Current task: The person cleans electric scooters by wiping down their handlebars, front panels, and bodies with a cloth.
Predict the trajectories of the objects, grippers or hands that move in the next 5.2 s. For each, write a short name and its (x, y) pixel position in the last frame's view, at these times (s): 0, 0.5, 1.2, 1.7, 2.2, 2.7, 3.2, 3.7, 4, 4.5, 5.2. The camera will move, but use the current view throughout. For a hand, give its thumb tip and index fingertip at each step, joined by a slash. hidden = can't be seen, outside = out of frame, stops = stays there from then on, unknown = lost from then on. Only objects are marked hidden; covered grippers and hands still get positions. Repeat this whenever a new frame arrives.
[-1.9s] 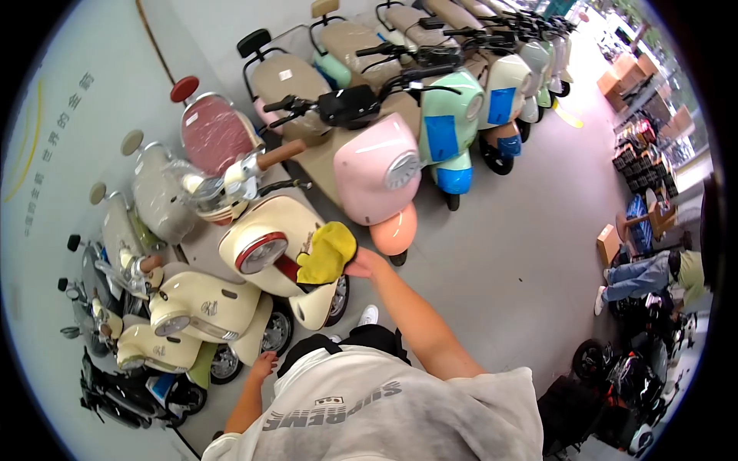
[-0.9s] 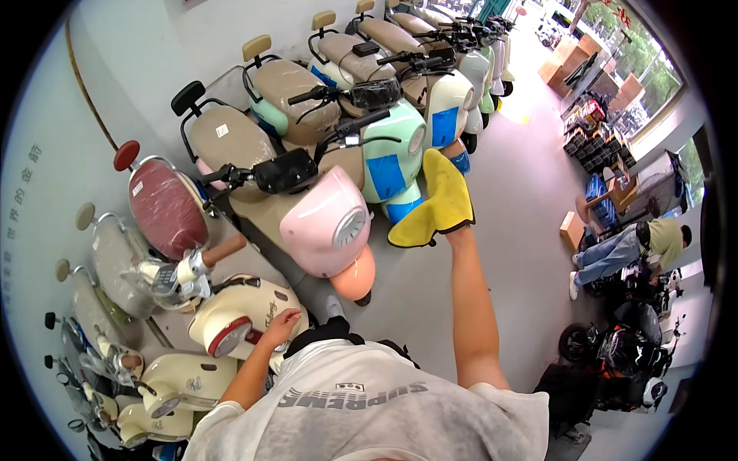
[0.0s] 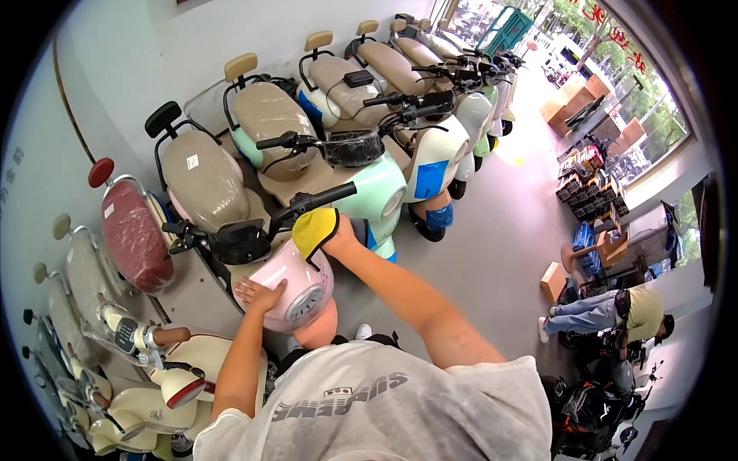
yellow and gray cleaning cloth: (315, 230) (331, 230) (373, 219) (303, 218) (326, 214) (326, 214) (320, 215) (309, 218) (256, 241) (245, 246) (240, 244)
right hand: (325, 212)/(314, 208) (328, 229)/(323, 227) (361, 223)/(360, 201) (280, 206)/(295, 198) (310, 191)/(326, 194) (316, 187)/(330, 191) (292, 211)/(292, 195) (264, 220)/(261, 213) (222, 256)/(209, 236) (261, 185)/(266, 177) (315, 184)/(333, 195)

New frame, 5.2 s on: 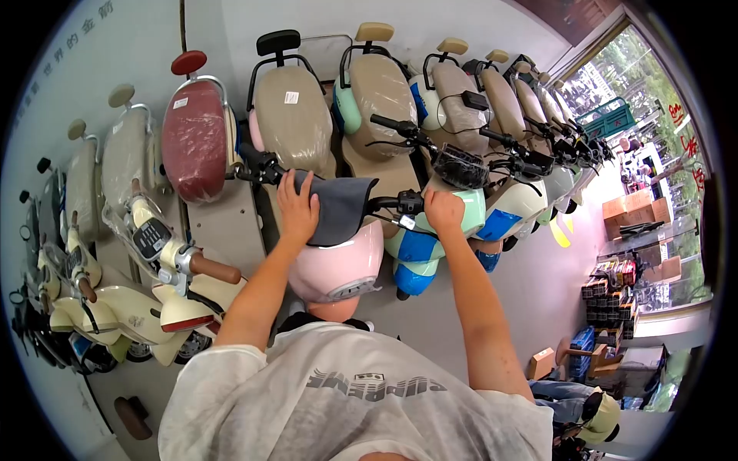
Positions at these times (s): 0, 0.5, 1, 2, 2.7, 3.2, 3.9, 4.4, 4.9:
yellow and gray cleaning cloth: (331, 207) (330, 206) (331, 212) (312, 200) (282, 180) (273, 174) (266, 168) stops
left hand: (323, 199)/(314, 177) (333, 190)/(298, 178) (326, 203)/(300, 180) (307, 179)/(276, 175) (294, 167)/(261, 158) (283, 168)/(250, 161) (280, 166)/(247, 168) (277, 153)/(252, 158) (263, 154)/(258, 157)

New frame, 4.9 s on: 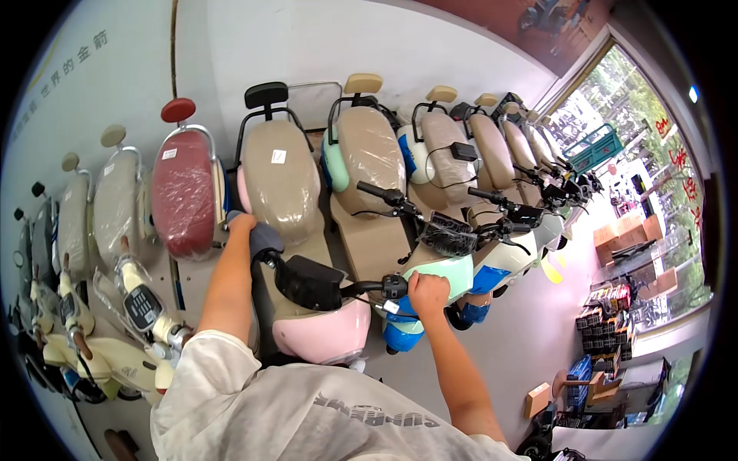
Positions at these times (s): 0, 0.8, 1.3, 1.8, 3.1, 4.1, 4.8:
yellow and gray cleaning cloth: (255, 234) (251, 226) (254, 233) (256, 232) (251, 239) (246, 237) (263, 286)
left hand: (249, 221)/(245, 223) (239, 214)/(234, 219) (251, 219)/(230, 227) (257, 237)/(225, 249) (238, 223)/(244, 234) (233, 227)/(251, 236) (272, 273)/(265, 283)

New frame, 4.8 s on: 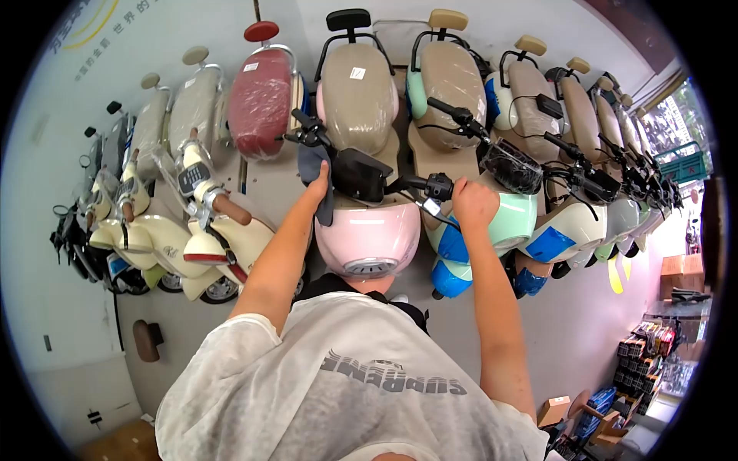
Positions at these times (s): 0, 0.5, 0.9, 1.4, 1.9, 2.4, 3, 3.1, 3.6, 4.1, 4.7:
yellow and gray cleaning cloth: (315, 176) (332, 217) (337, 218) (348, 244) (349, 241) (353, 242) (351, 238) (349, 238) (355, 232) (361, 236) (384, 238)
left hand: (324, 162)/(319, 177) (350, 239)/(303, 218) (352, 233)/(340, 208) (357, 285)/(368, 265) (359, 255)/(359, 228) (371, 267)/(374, 240) (351, 230)/(345, 204) (343, 232)/(336, 205) (346, 250)/(346, 211) (363, 255)/(352, 209) (392, 250)/(388, 209)
right hand: (463, 178)/(468, 195) (462, 178)/(467, 195) (463, 178)/(468, 194) (463, 178)/(469, 194) (464, 179)/(469, 195) (463, 178)/(468, 195) (355, 256)/(373, 232) (353, 249)/(374, 227) (366, 214)/(398, 205) (372, 212)/(400, 198) (399, 213)/(409, 206)

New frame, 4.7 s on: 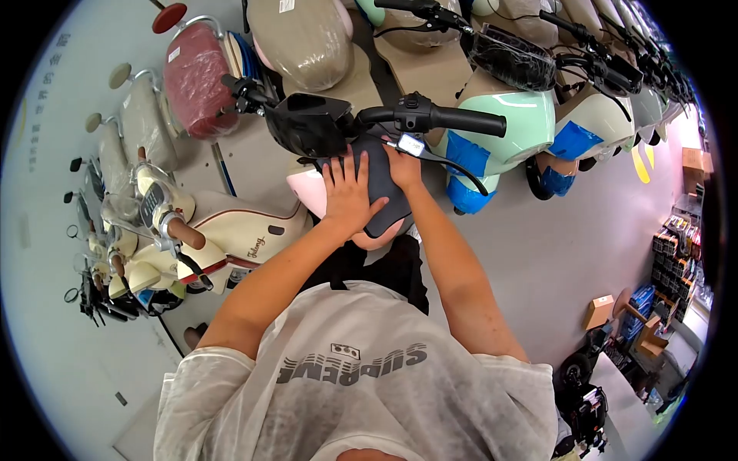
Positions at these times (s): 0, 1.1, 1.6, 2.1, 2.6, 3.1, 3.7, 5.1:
yellow and gray cleaning cloth: (371, 184) (341, 198) (339, 193) (331, 183) (329, 195) (345, 224) (362, 231) (368, 181)
left hand: (384, 200)/(362, 153) (339, 199)/(307, 168) (320, 164)/(295, 151) (296, 178)/(312, 173) (303, 193)/(324, 183) (341, 198)/(368, 186) (379, 204)/(398, 197) (332, 177)/(287, 164)
right hand: (383, 146)/(393, 133) (383, 179)/(391, 151) (442, 96)/(466, 118) (448, 96)/(467, 116) (448, 95)/(466, 116) (445, 96)/(463, 118) (392, 235)/(395, 222) (395, 148)/(407, 135)

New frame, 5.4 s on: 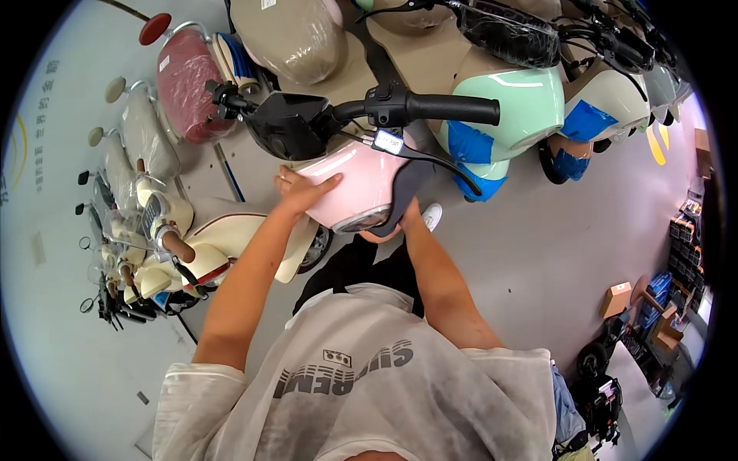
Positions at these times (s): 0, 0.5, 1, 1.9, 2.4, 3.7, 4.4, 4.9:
yellow and gray cleaning cloth: (404, 194) (382, 233) hidden hidden hidden hidden hidden hidden
left hand: (339, 176)/(278, 172) (340, 178)/(281, 171) (354, 181)/(320, 172) (350, 172)/(331, 172) (348, 178)/(301, 167) (342, 182)/(324, 172) (349, 170)/(290, 157) (341, 167)/(285, 153)
right hand: (405, 181)/(400, 175) (382, 205)/(364, 199) unknown

